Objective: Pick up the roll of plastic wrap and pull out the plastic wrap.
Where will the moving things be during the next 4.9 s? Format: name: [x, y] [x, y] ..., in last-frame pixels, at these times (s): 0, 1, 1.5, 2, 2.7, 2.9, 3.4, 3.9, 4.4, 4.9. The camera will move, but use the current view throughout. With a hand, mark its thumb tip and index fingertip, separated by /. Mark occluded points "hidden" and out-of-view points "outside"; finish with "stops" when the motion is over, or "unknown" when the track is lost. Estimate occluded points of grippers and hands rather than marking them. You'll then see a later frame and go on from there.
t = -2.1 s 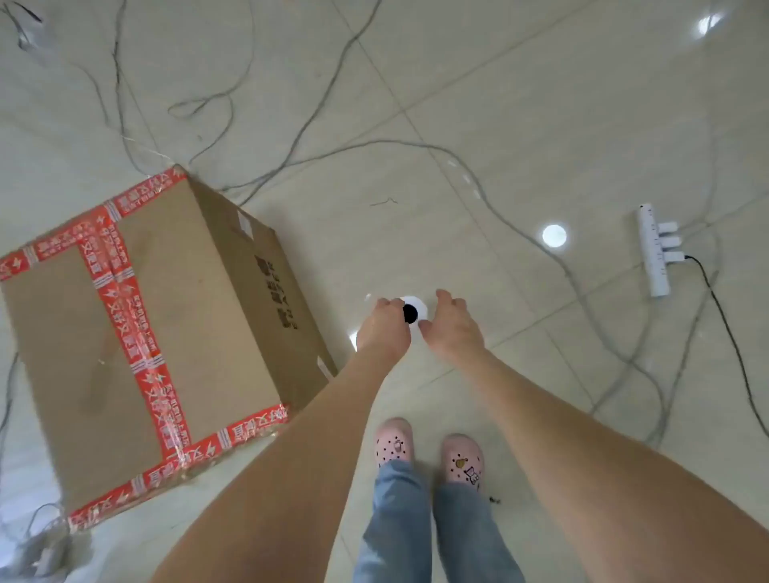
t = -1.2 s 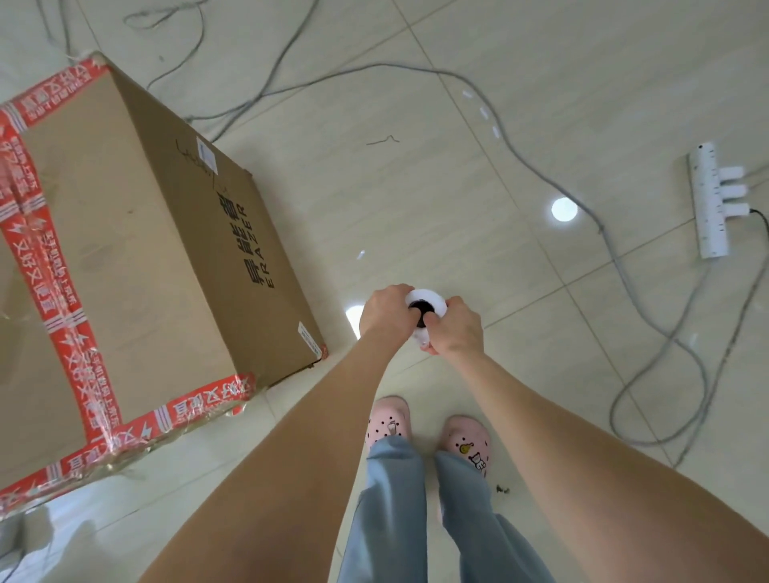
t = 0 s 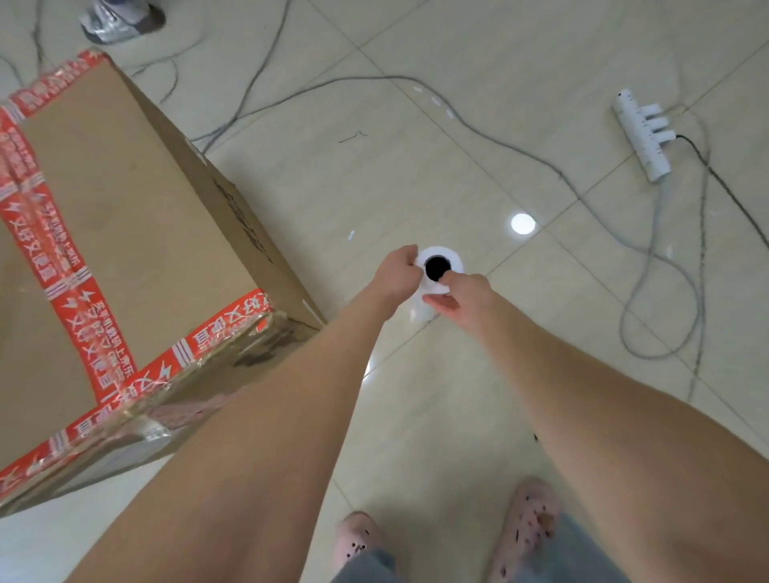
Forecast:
roll of clear plastic wrap: [436, 274] [426, 306] [415, 332] [412, 327] [393, 325] [394, 330] [402, 341] [402, 348] [401, 342] [403, 340]
left hand: [411, 278]/[419, 269] [406, 256]/[406, 265] [397, 278]/[401, 278] [416, 295]/[402, 270] [386, 287]/[384, 289] [402, 298]/[386, 295] [365, 297]/[366, 307] [395, 293]/[390, 297] [341, 300]/[345, 296] [362, 293]/[361, 294]
right hand: [438, 281]/[443, 283] [422, 252]/[436, 261] [417, 266]/[423, 267] [423, 264]/[423, 256] [416, 282]/[409, 269] [401, 284]/[401, 270] [399, 291]/[404, 271] [401, 296]/[401, 272] [401, 285]/[403, 273] [391, 285]/[410, 270]

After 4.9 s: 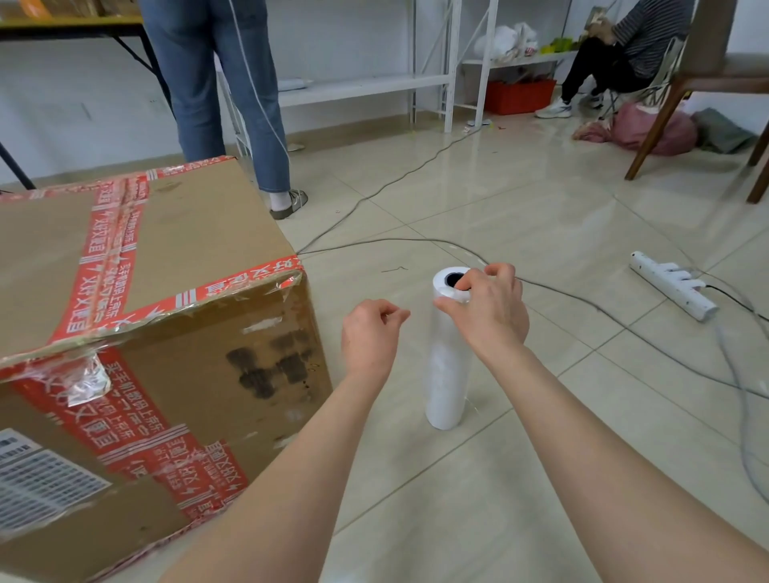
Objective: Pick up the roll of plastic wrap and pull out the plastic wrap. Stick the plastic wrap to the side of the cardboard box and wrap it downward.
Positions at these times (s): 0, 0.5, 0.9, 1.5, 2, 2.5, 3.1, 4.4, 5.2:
roll of clear plastic wrap: [449, 355] [455, 354] [467, 363] [494, 370] [501, 375] [516, 372] [509, 377] [514, 366] [524, 343]
left hand: [401, 307]/[398, 314] [373, 295]/[374, 310] [360, 294]/[363, 307] [346, 293]/[353, 301] [331, 295]/[344, 302] [353, 296]/[361, 303] [373, 310]/[374, 307] [344, 330]/[346, 338] [333, 340]/[330, 344]
right hand: [436, 297]/[457, 286] [460, 297]/[464, 271] [475, 290]/[472, 272] [482, 296]/[490, 280] [494, 300]/[489, 271] [396, 310]/[405, 263] [499, 306]/[516, 286] [535, 303]/[536, 291] [345, 371]/[343, 302]

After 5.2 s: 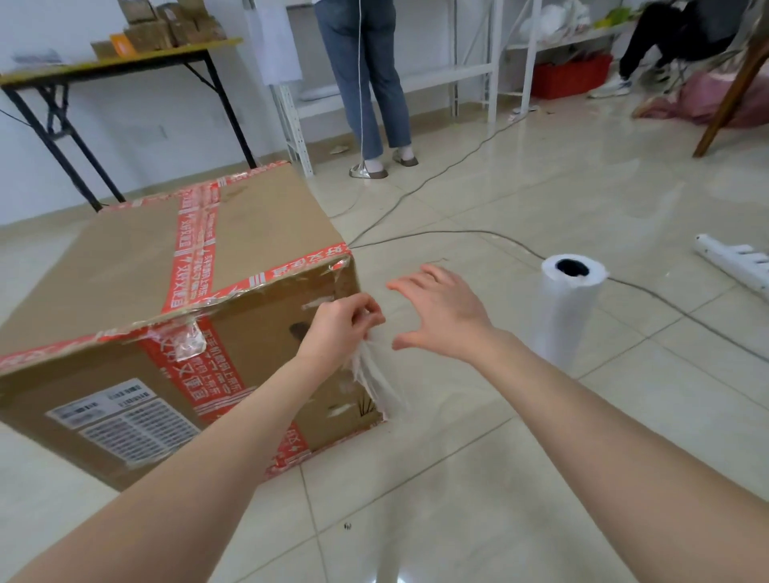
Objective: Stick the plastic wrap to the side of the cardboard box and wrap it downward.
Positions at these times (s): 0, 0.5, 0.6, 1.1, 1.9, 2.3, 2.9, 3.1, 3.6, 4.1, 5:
left hand: [378, 315]/[375, 319] [335, 351]/[333, 360] [325, 338]/[322, 346] [296, 315]/[291, 320] [324, 333]/[331, 336] [312, 337]/[354, 323] [304, 338]/[346, 325] [303, 340]/[344, 327] [294, 336]/[335, 328] [319, 312]/[318, 320] [293, 321]/[285, 326]
right hand: [388, 341]/[386, 282] [379, 321]/[384, 322] [383, 316]/[387, 317] [357, 296]/[368, 305] [335, 285]/[364, 278] [375, 280]/[388, 271] [381, 383]/[380, 395] [386, 373]/[387, 387] [377, 422]/[374, 425] [369, 434]/[371, 439] [334, 453]/[336, 456]

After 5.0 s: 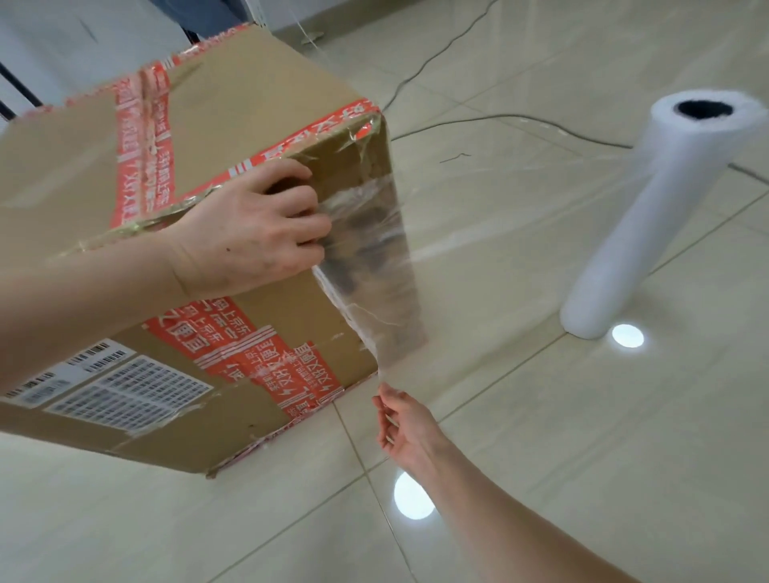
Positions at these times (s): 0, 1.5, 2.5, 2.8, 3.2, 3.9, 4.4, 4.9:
left hand: [305, 232]/[293, 241] [313, 260]/[365, 230] [304, 287]/[360, 233] [303, 284]/[355, 232] [294, 279]/[341, 233] [386, 341]/[383, 348] [380, 358]/[422, 329] [394, 309]/[434, 278]
right hand: [375, 392]/[378, 394] [370, 390]/[370, 395] [363, 407]/[360, 405] [342, 413]/[342, 411] [338, 397]/[338, 403] [339, 393]/[344, 389] [383, 387]/[384, 383] [427, 343]/[435, 335]

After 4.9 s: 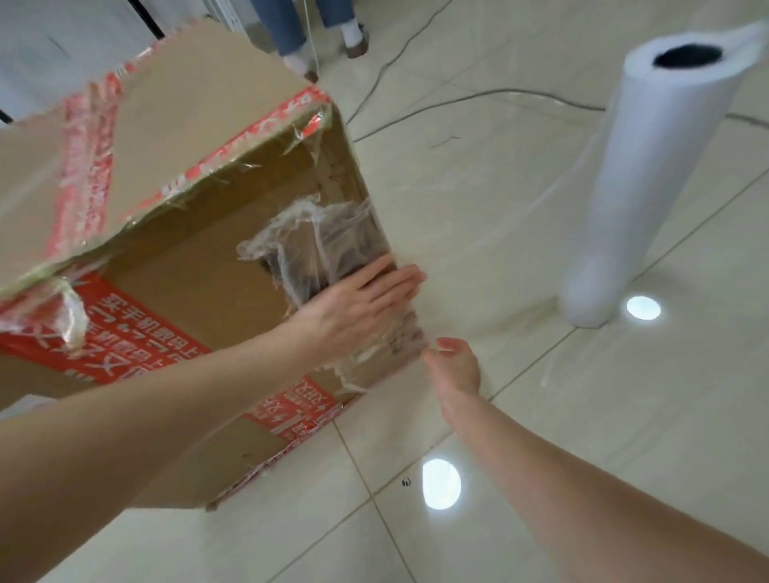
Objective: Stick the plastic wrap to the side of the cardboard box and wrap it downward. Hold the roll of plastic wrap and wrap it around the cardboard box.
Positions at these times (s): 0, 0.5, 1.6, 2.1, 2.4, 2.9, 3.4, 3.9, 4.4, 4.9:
roll of clear plastic wrap: [649, 174] [649, 174] [622, 197] [643, 294] [588, 261] [457, 207] [419, 197] [428, 203] [386, 195] [384, 178]
left hand: [383, 321]/[424, 283] [358, 267]/[398, 198] outside [632, 55]/[616, 93] [552, 77]/[494, 90] [372, 101]/[378, 119] [371, 40]/[356, 57] [364, 58]/[374, 75] [332, 62]/[330, 83] [324, 58]/[326, 64]
right hand: [426, 350]/[434, 340] [424, 326]/[434, 314] outside [668, 99]/[645, 117] [610, 63]/[587, 86] [454, 36]/[433, 61] [389, 56]/[388, 73] [401, 59]/[386, 68] [349, 51]/[363, 64] [347, 38]/[341, 53]

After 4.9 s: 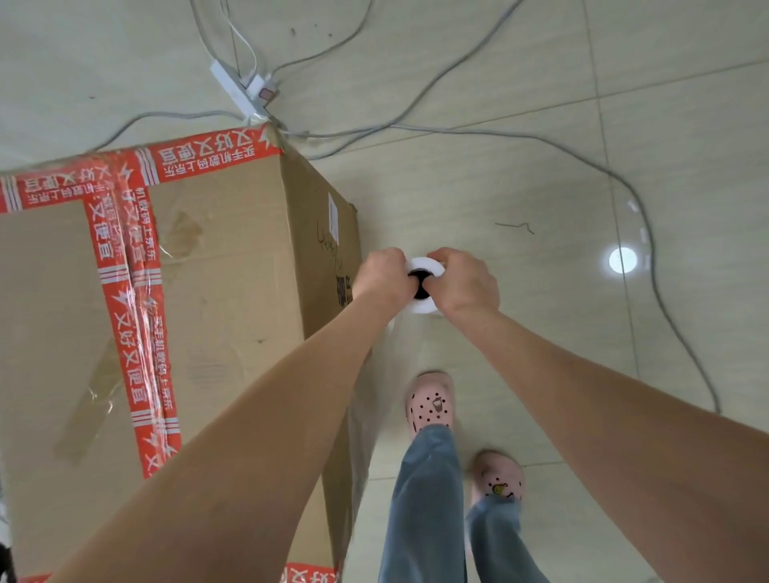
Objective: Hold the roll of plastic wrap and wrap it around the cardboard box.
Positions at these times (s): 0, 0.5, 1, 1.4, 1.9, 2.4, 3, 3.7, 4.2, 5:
roll of clear plastic wrap: [421, 285] [413, 274] [417, 210] [421, 189] [378, 155] [379, 133] [347, 103] [285, 82] [270, 97] [202, 95]
left hand: [401, 275]/[401, 279] [397, 258]/[403, 236] [402, 212]/[396, 231] [399, 186]/[403, 190] [368, 157]/[367, 179] [357, 120]/[359, 116] [330, 91]/[335, 89] [273, 83]/[266, 96] [244, 88]/[247, 96] [186, 102]/[184, 107]
right hand: [434, 279]/[425, 261] [418, 276]/[415, 262] [426, 201]/[436, 182] [429, 191]/[416, 175] [390, 148]/[383, 145] [378, 121]/[369, 124] [352, 97]/[356, 94] [291, 78]/[286, 72] [274, 86]/[261, 92] [200, 92]/[208, 96]

